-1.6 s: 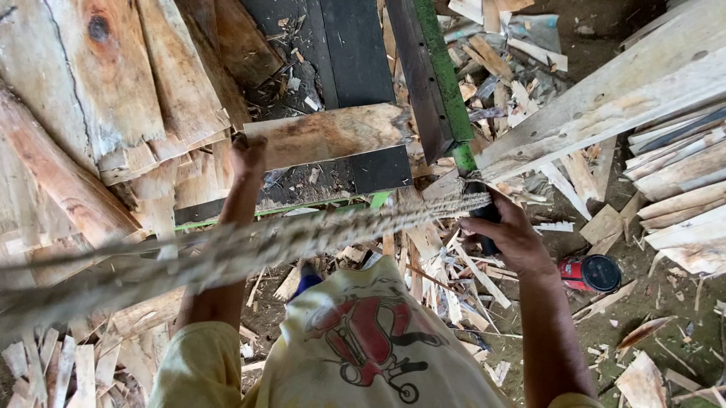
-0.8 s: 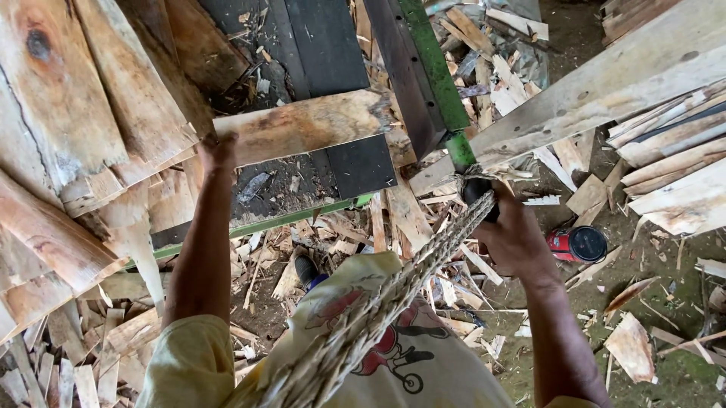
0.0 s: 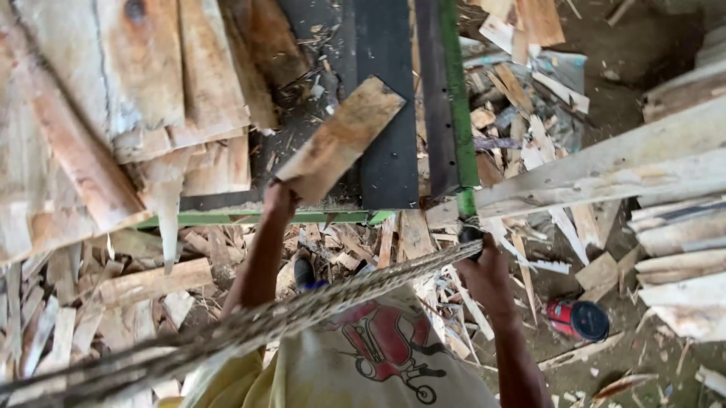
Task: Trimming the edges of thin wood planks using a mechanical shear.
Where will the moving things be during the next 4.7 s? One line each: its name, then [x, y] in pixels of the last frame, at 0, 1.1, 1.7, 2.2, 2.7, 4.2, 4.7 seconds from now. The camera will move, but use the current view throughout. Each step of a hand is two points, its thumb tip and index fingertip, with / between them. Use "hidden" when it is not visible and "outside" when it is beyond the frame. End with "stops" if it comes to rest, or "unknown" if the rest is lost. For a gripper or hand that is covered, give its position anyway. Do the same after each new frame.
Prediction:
green shear blade lever with black handle: [447, 96] [454, 38] [448, 131] [407, 123] [423, 116] [418, 135] [403, 15]
ragged wood offcut: [415, 235] [415, 235] [415, 235] [412, 237] [408, 239] [433, 241] [396, 279]
left hand: [283, 179]/[292, 176] outside [316, 277]/[321, 274] [363, 257]/[363, 247] [457, 275]/[458, 265] [450, 273]/[453, 268] [380, 288]/[372, 282]
right hand: [454, 253]/[464, 242] [496, 237]/[505, 233] [443, 229]/[448, 220] [437, 224]/[438, 203] [406, 279]/[405, 288] [438, 270]/[438, 267] [395, 324]/[390, 320]

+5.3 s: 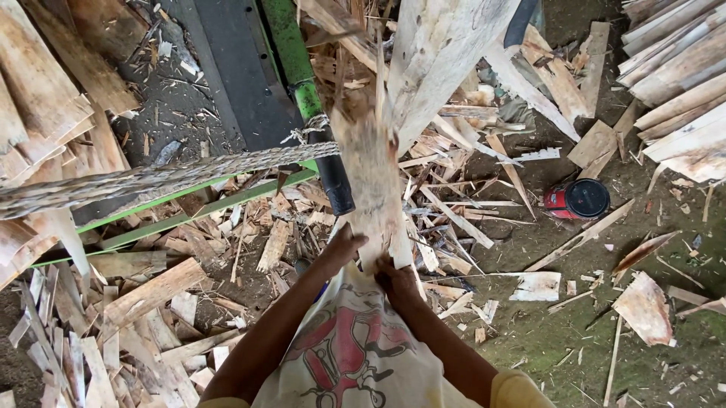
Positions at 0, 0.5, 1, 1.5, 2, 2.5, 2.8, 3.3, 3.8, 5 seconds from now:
ragged wood offcut: [372, 190] [364, 231] [348, 174] [314, 205] stops
long narrow reddish wood strip: outside outside outside outside outside outside outside outside [35, 142] [221, 74]
left hand: [367, 236]/[355, 223] [345, 266]/[343, 259] [304, 255]/[306, 245] [80, 244]/[20, 249] [47, 248]/outside [41, 258]/[51, 268] [46, 260]/[62, 266] [51, 244]/[43, 245] [144, 245]/[124, 233] [249, 121]/[243, 107]
right hand: [376, 275]/[375, 265] [367, 263]/[370, 266] [371, 188]/[373, 203] [295, 242]/[292, 238] [206, 238]/[208, 228] [207, 240]/[206, 233] [192, 235]/[193, 226] [156, 232]/[161, 229] [203, 211]/[213, 201] [333, 197]/[332, 197]

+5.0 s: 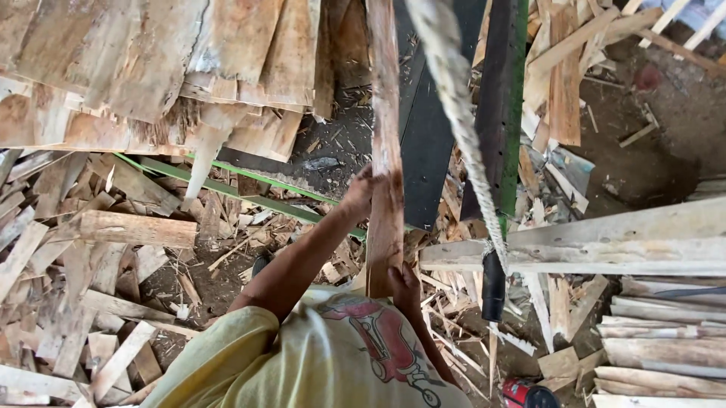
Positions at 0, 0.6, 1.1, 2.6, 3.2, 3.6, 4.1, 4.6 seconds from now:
long narrow reddish wood strip: [386, 130] [421, 127] [434, 142] hidden hidden hidden hidden hidden
long wood plank with red stain and black mark: [147, 54] [147, 54] [147, 54] [147, 54] [105, 14] [123, 7] outside [186, 13]
left hand: [386, 179]/[385, 164] [395, 209]/[396, 193] [393, 254]/[392, 248] [135, 137]/[107, 144] [80, 101]/[61, 106] [90, 99]/[73, 103] [80, 93]/[77, 95] [169, 171]/[180, 172]
right hand: [391, 269]/[390, 268] [397, 273]/[393, 270] [403, 266]/[403, 267] [307, 247]/[304, 241] [264, 235]/[266, 229] [238, 191]/[241, 184] [234, 87]/[253, 74] [214, 111]/[254, 103]

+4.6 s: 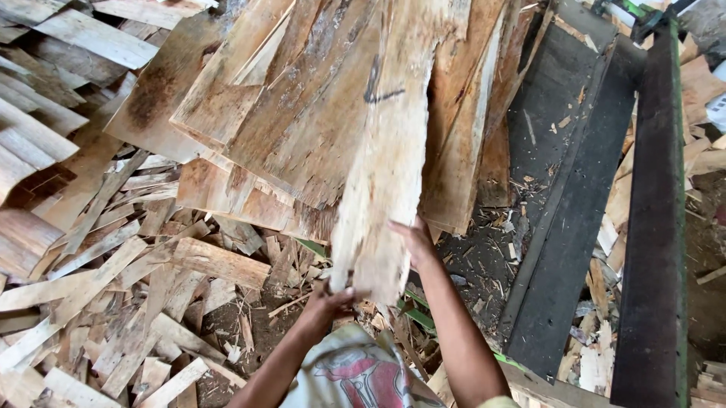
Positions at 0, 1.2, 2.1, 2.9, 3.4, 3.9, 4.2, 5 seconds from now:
green shear blade lever with black handle: [656, 215] [656, 215] [638, 275] [649, 292] [652, 299] [645, 301] [613, 284] [586, 277]
long wood plank with red stain and black mark: [392, 130] [537, 260] [555, 271] [580, 280] [568, 275] [560, 271] [558, 263] [566, 267]
left hand: [349, 286]/[346, 278] [487, 376]/[483, 360] [510, 353]/[504, 341] [536, 351]/[523, 328] [530, 339]/[518, 317] [535, 320]/[516, 293] [525, 317]/[516, 300] [539, 310]/[526, 288]
right hand: [390, 223]/[418, 216] [517, 374]/[502, 362] outside outside outside outside outside outside

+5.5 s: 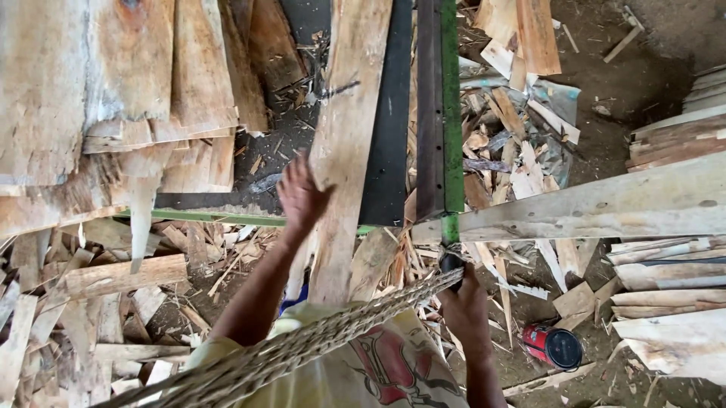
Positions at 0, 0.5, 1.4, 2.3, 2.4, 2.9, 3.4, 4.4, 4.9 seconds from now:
green shear blade lever with black handle: [439, 108] [439, 110] [440, 111] [447, 110] [446, 113] [441, 113] [443, 115] [428, 128] [435, 120]
long wood plank with red stain and black mark: [346, 125] [340, 125] [345, 108] [372, 129] [376, 128] [377, 121] [378, 124] [391, 115] [358, 120]
left hand: [344, 190]/[309, 156] [355, 201]/[344, 174] [297, 166]/[300, 149] [348, 228]/[344, 198] [350, 227]/[344, 198] [353, 213]/[348, 182] [356, 207]/[350, 176] [364, 188]/[361, 158] [337, 179]/[341, 169]
right hand: [442, 286]/[447, 267] [436, 284]/[449, 271] [434, 291]/[448, 268] [443, 294]/[451, 279] [443, 291]/[449, 278] [445, 285]/[452, 268] [451, 286]/[457, 263] [406, 286]/[419, 274] [436, 284]/[439, 270]

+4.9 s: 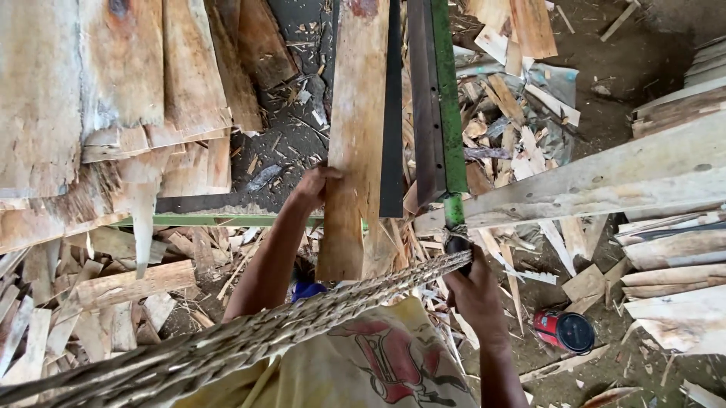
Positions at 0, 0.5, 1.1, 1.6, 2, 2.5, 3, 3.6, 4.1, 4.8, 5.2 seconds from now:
green shear blade lever with black handle: [436, 100] [436, 98] [441, 98] [440, 103] [440, 121] [425, 134] [439, 126] [425, 120] [431, 92] [428, 113] [433, 124]
long wood plank with red stain and black mark: [357, 108] [341, 99] [259, 165] [178, 188] [121, 178] [126, 124] [135, 124] [122, 144] [234, 118] [269, 150] [280, 147]
left hand: [340, 170]/[344, 160] [323, 156]/[322, 142] [247, 246]/[254, 247] [121, 254]/[135, 232] [100, 204]/[94, 193] [88, 128]/[77, 131] [102, 130]/[86, 132] [105, 151]/[109, 154] [285, 146]/[303, 141] [254, 213]/[242, 202] [272, 139]/[275, 141]
right hand: [446, 265]/[449, 251] [448, 264]/[454, 250] [440, 262]/[450, 259] [449, 263]/[459, 249] [455, 273]/[460, 257] [435, 269]/[436, 249] [454, 279]/[467, 256] [439, 269]/[443, 258] [448, 265]/[453, 247] [437, 257]/[449, 238] [437, 254]/[448, 241]

